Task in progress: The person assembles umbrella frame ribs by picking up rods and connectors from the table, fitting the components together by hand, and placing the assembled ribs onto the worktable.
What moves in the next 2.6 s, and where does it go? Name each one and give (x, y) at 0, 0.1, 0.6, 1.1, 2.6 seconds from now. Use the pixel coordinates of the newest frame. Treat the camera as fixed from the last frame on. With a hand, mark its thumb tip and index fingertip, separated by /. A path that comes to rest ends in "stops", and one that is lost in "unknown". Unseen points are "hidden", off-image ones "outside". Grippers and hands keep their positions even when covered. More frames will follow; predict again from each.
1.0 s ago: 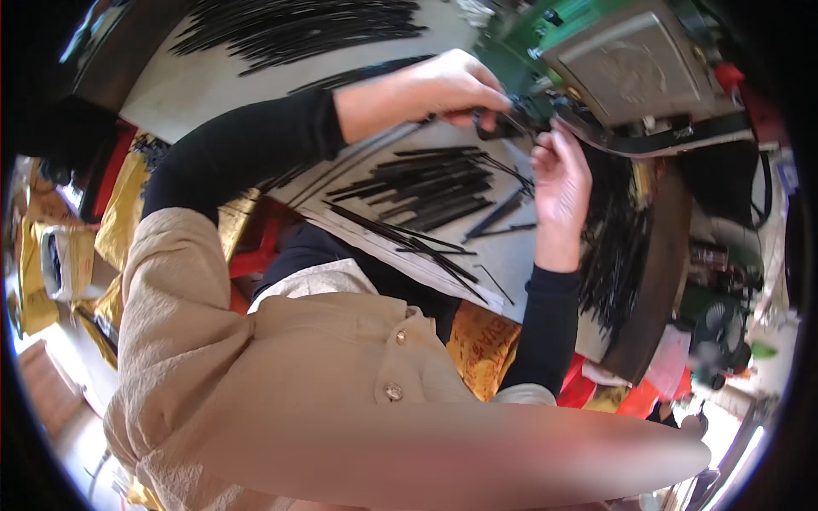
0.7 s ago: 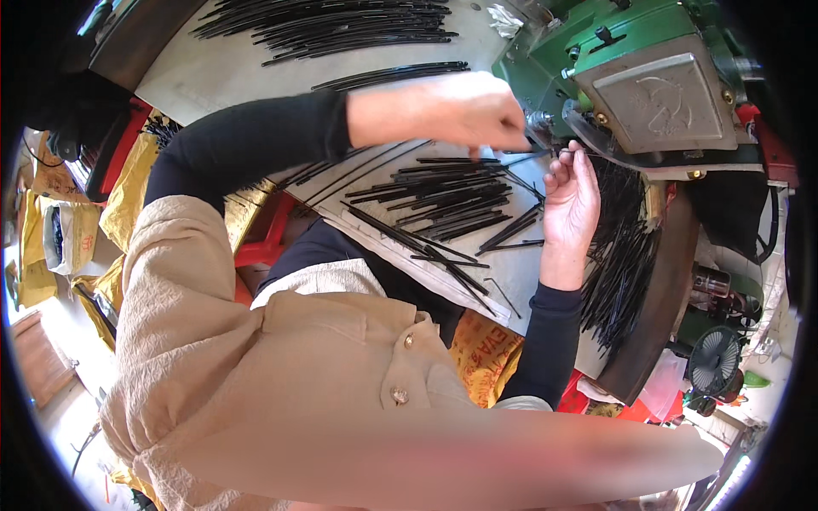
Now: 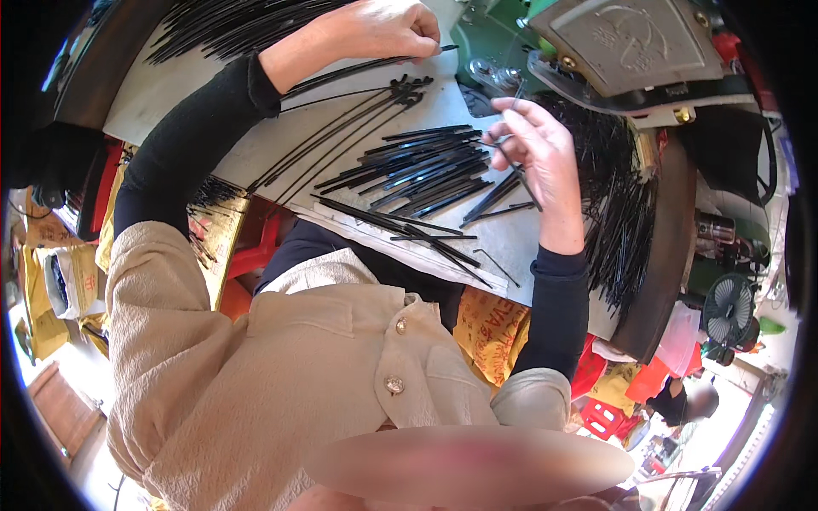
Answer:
short black rod with thin wire link: (514, 167) (507, 173) (515, 168) (517, 171) (532, 112)
long black umbrella rib: (371, 65) (397, 71) (433, 84) (434, 87) (431, 81)
left hand: (440, 49)/(431, 46) (462, 56)/(457, 57) (497, 65)/(505, 63) (502, 71)/(512, 68) (493, 90)/(470, 93)
right hand: (515, 113)/(497, 105) (501, 115)/(486, 103) (510, 112)/(495, 96) (511, 112)/(497, 98) (550, 111)/(532, 98)

